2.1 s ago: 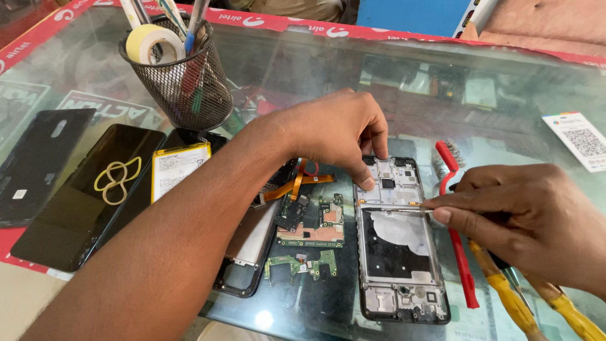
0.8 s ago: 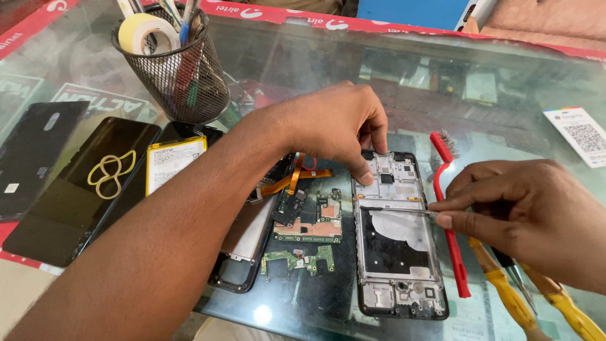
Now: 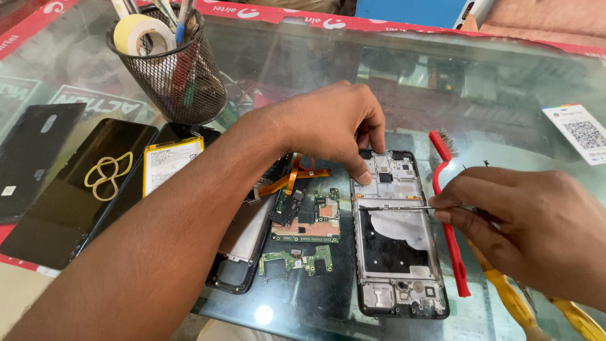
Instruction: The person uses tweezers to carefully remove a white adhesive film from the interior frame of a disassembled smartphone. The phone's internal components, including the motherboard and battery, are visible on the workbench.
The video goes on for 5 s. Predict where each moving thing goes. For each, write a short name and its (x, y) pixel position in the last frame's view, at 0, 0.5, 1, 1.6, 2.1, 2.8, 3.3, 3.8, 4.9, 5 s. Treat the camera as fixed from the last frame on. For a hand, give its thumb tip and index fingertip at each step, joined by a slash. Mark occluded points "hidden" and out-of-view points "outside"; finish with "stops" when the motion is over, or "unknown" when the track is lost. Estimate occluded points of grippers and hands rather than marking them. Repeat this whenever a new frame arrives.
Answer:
right hand: (445, 218)/(440, 203) (442, 201)/(439, 185) (462, 206)/(431, 193) (455, 200)/(452, 198) (449, 214)/(448, 207) (446, 215)/(439, 200) (432, 226)/(442, 210) (463, 230)/(433, 206) (435, 206)/(426, 195) (437, 207)/(429, 192)

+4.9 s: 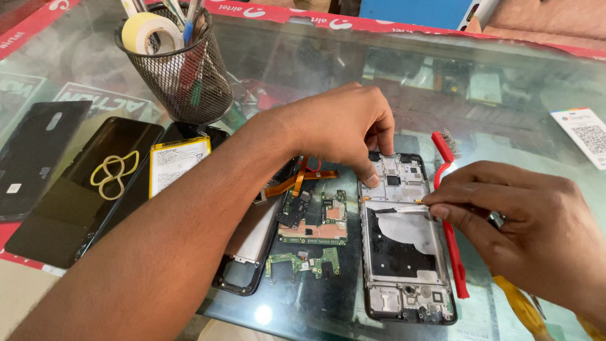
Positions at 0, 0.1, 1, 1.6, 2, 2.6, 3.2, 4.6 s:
thin metal tweezers: (424, 208) (427, 207) (428, 210) (426, 209) (436, 213) (438, 207) (433, 210) (434, 205)
red-handled cleaning brush: (447, 223) (447, 223) (462, 234) (467, 238) stops
right hand: (439, 209)/(430, 197) (441, 210)/(433, 194) (461, 223)/(437, 202) (475, 233)/(442, 204) (477, 227)/(451, 204) (470, 215)/(455, 204) (455, 216)/(454, 214) (449, 208)/(447, 203)

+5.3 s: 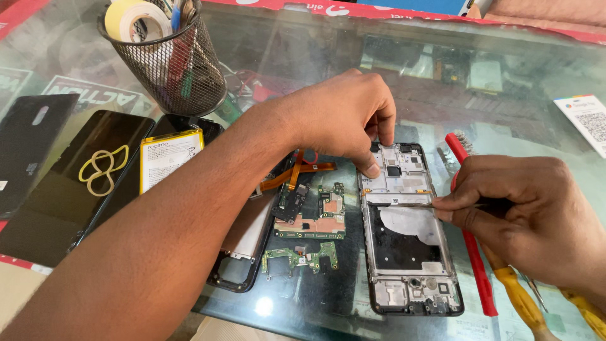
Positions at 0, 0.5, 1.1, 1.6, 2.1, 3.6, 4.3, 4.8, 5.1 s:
red-handled cleaning brush: (469, 233) (469, 233) (469, 233) (469, 233) (469, 233) (469, 233) (469, 233) (469, 233) (491, 258)
right hand: (443, 216)/(448, 213) (447, 212)/(449, 206) (452, 210)/(452, 203) (443, 209)/(444, 203) (444, 215)/(445, 212) (437, 201)/(434, 188) (434, 201)/(432, 189) (430, 209)/(434, 191) (437, 208)/(443, 201)

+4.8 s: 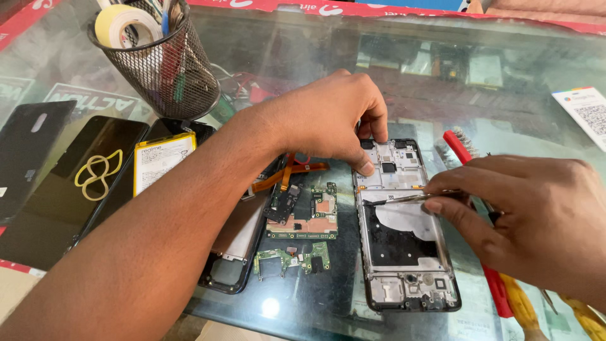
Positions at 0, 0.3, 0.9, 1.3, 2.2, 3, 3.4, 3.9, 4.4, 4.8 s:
thin metal tweezers: (426, 196) (429, 200) (430, 192) (440, 191) (424, 203) (417, 206) (416, 207) (416, 200) (422, 201) (420, 197)
red-handled cleaning brush: (490, 272) (493, 255) (490, 241) (483, 233) (472, 155) (484, 221) stops
right hand: (431, 207)/(434, 189) (438, 206)/(444, 199) (438, 198)/(443, 179) (462, 195)/(454, 177) (426, 210)/(429, 199) (425, 209)/(433, 199) (425, 212)/(438, 205) (431, 210)/(431, 194) (433, 203)/(431, 192) (439, 200)/(430, 189)

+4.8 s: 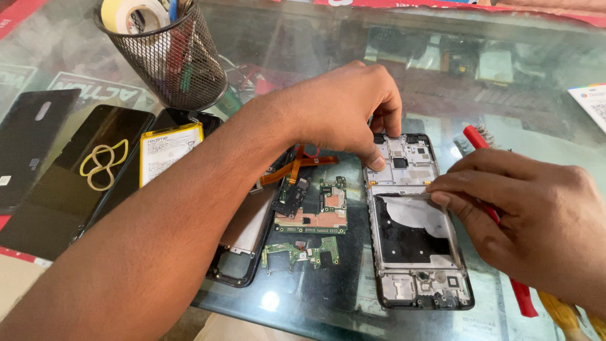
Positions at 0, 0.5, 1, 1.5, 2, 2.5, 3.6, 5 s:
thin metal tweezers: (426, 194) (421, 200) (424, 209) (406, 187) (394, 187) (400, 192) (407, 182) (414, 185)
silver and black smartphone frame: (414, 218) (412, 217) (412, 211) (408, 210) (398, 207) (403, 206) (407, 200) (411, 201)
red-handled cleaning brush: (492, 215) (515, 287) (495, 224) (523, 296) (519, 290) stops
left hand: (377, 170)/(389, 135) (375, 170)/(385, 135) (379, 165)/(389, 132) (371, 162)/(391, 124) (367, 161)/(380, 128) (370, 159)/(389, 126) (373, 153)/(389, 122) (380, 159)/(401, 121)
right hand: (445, 197)/(436, 186) (449, 210)/(429, 194) (444, 211)/(434, 200) (454, 203)/(416, 183) (455, 217)/(405, 185) (473, 217)/(412, 191) (460, 194)/(420, 178) (464, 197)/(427, 182)

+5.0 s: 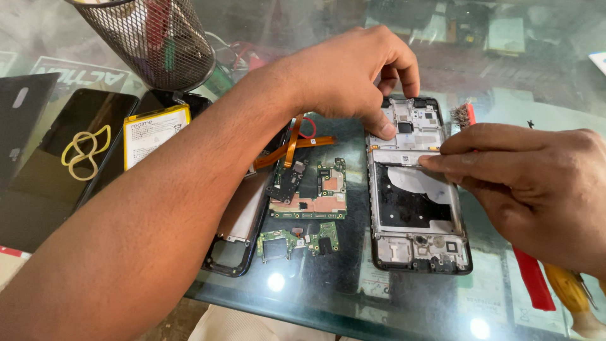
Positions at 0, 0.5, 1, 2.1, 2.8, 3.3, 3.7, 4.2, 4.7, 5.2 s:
thin metal tweezers: (418, 166) (416, 170) (415, 191) (413, 164) (418, 160) (416, 161) (413, 160) (431, 164) (441, 157) (443, 157)
red-handled cleaning brush: (527, 265) (527, 265) (527, 265) (499, 200) (516, 255) (531, 274) (529, 272) (503, 249) (494, 220) (495, 212)
left hand: (382, 140)/(404, 98) (381, 142)/(405, 99) (388, 137)/(411, 95) (393, 133)/(412, 94) (388, 131)/(409, 91) (390, 131)/(407, 91) (384, 131)/(403, 93) (386, 132)/(405, 93) stops
right hand: (470, 176)/(432, 162) (475, 178)/(434, 165) (480, 201)/(428, 184) (417, 208)/(422, 159) (473, 164)/(435, 149) (497, 185)/(425, 162) (497, 192)/(423, 154) (475, 179)/(447, 161) (471, 171)/(449, 143) (469, 162)/(451, 152)

